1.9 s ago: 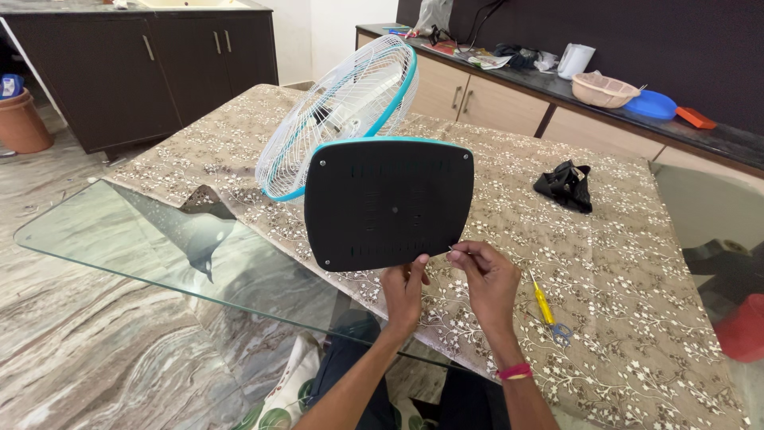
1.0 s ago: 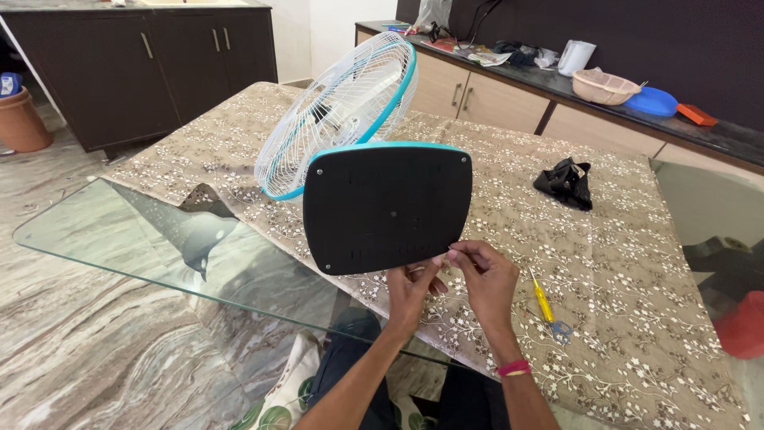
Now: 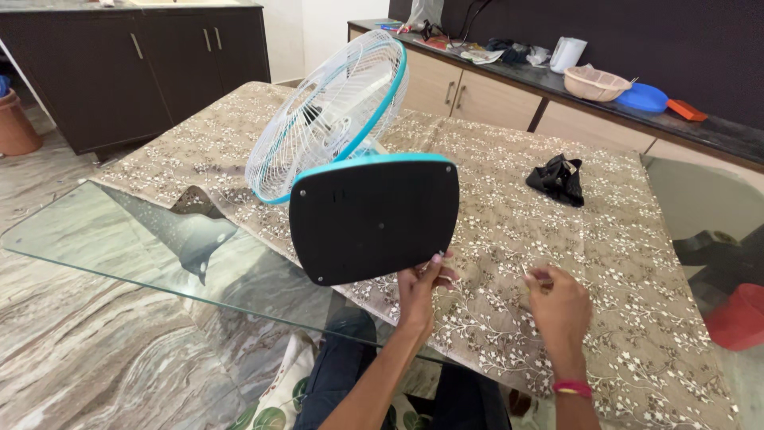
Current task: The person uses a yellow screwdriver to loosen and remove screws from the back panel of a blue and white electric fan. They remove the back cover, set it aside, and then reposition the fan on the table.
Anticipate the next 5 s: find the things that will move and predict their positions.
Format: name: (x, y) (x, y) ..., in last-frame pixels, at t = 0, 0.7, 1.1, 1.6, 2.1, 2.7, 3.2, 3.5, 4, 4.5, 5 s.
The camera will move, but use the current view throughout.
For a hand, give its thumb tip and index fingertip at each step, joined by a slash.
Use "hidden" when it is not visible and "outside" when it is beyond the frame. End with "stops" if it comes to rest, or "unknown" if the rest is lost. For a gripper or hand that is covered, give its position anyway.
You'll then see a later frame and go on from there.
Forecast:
yellow screwdriver: (524, 286) (511, 278) (477, 308) (471, 305) stops
left hand: (439, 254)/(441, 249) (438, 267)/(441, 265) stops
right hand: (527, 278)/(533, 275) (513, 295)/(517, 285) (482, 317)/(485, 309) (470, 313)/(478, 305) (472, 311)/(479, 303) (467, 310)/(476, 304) (464, 314)/(479, 302) (468, 310)/(476, 305) (460, 313)/(478, 298) (464, 309)/(473, 304) (463, 313)/(474, 310)

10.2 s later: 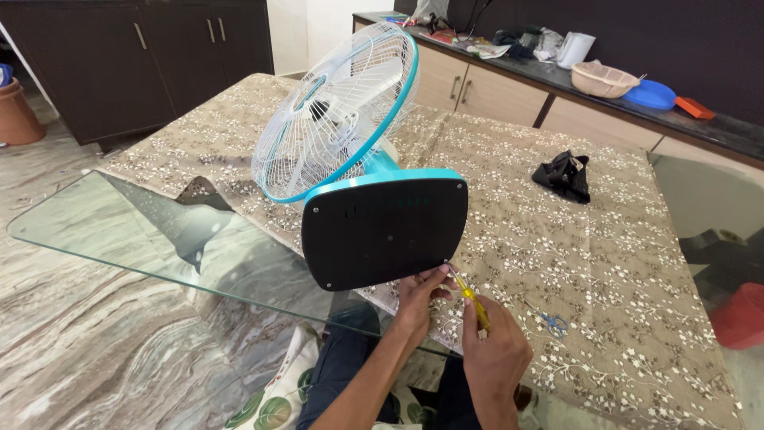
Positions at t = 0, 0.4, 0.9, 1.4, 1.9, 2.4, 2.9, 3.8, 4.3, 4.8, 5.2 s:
left hand: (447, 265)/(450, 266) (448, 270)/(452, 269) (452, 274)/(450, 268) (453, 274)/(450, 265) (455, 275)/(452, 269) (457, 281)/(452, 270) (443, 265)/(451, 270) stops

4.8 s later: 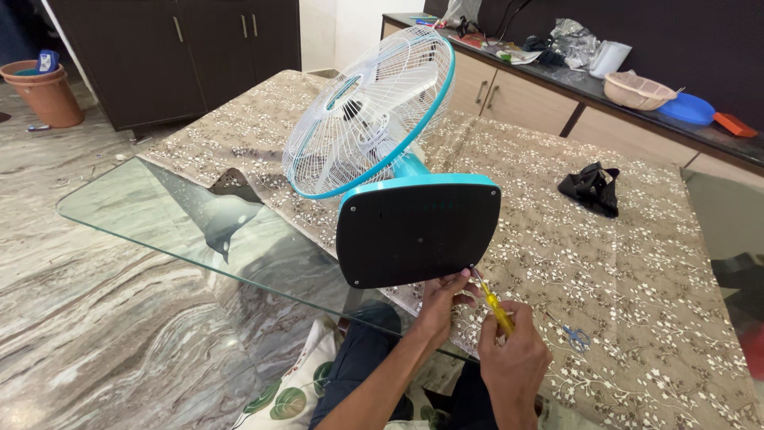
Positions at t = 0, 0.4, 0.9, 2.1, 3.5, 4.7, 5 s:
yellow screwdriver: (493, 303) (493, 299) (494, 300) (489, 292) stops
left hand: (467, 269)/(471, 271) (466, 266)/(471, 268) (463, 263)/(469, 266) (465, 265)/(465, 261) (465, 268)/(460, 259) (466, 270)/(460, 263) (462, 270)/(449, 257)
right hand: (493, 315)/(504, 309) (498, 309)/(503, 312) (493, 309)/(501, 311) (496, 295)/(502, 305) (486, 291)/(482, 296) (491, 288)/(473, 301) (482, 288)/(491, 292)

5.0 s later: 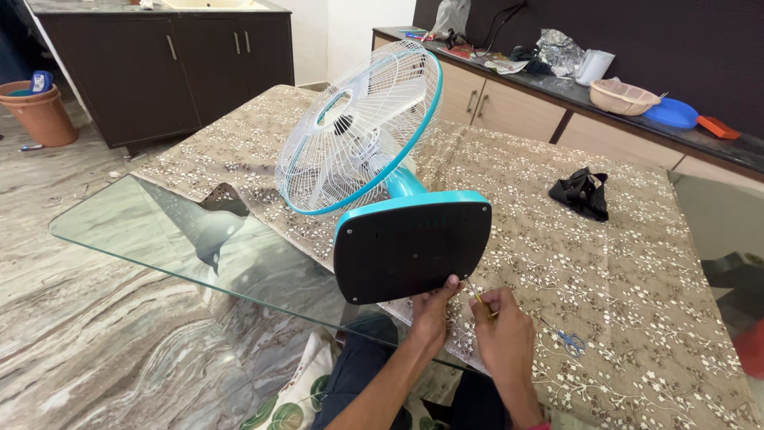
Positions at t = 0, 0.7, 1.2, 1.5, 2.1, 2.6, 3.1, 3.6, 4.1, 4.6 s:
yellow screwdriver: (481, 302) (476, 304) (514, 265) hidden hidden hidden (540, 275) (528, 268) (520, 256) (529, 270)
left hand: (455, 279)/(442, 267) (456, 279)/(447, 273) (457, 278)/(454, 273) (460, 277)/(463, 275) (494, 334)/(506, 325) (451, 251)/(445, 215) (453, 253)/(453, 213) stops
right hand: (474, 297)/(484, 301) (483, 294)/(469, 306) (486, 260)/(502, 238) (479, 241)/(470, 247) (495, 234)/(488, 251) (486, 260)/(480, 269) (529, 270)/(530, 254) (523, 266)/(521, 249) (523, 265)/(522, 251) (513, 261)/(520, 252)

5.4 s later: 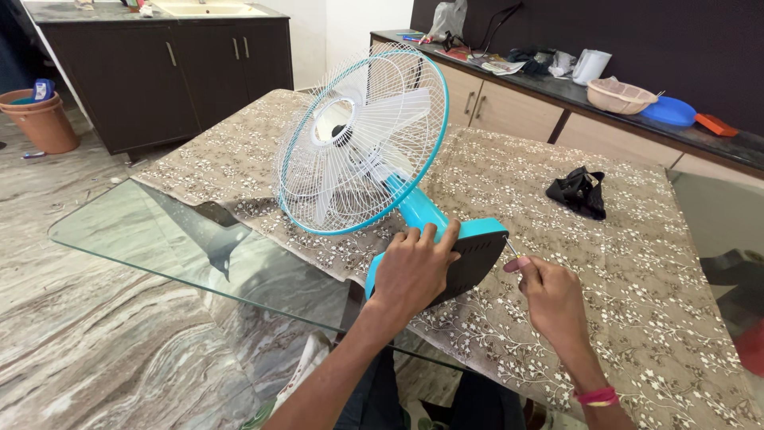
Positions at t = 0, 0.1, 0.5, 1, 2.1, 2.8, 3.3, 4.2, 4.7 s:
right hand: (522, 256)/(508, 271) (523, 257)/(513, 271) (524, 252)/(518, 281) (515, 262)/(520, 261) (513, 257)/(516, 254) (511, 261)/(519, 256) (515, 258)/(515, 260) (518, 251)/(508, 268) (520, 247)/(515, 267)

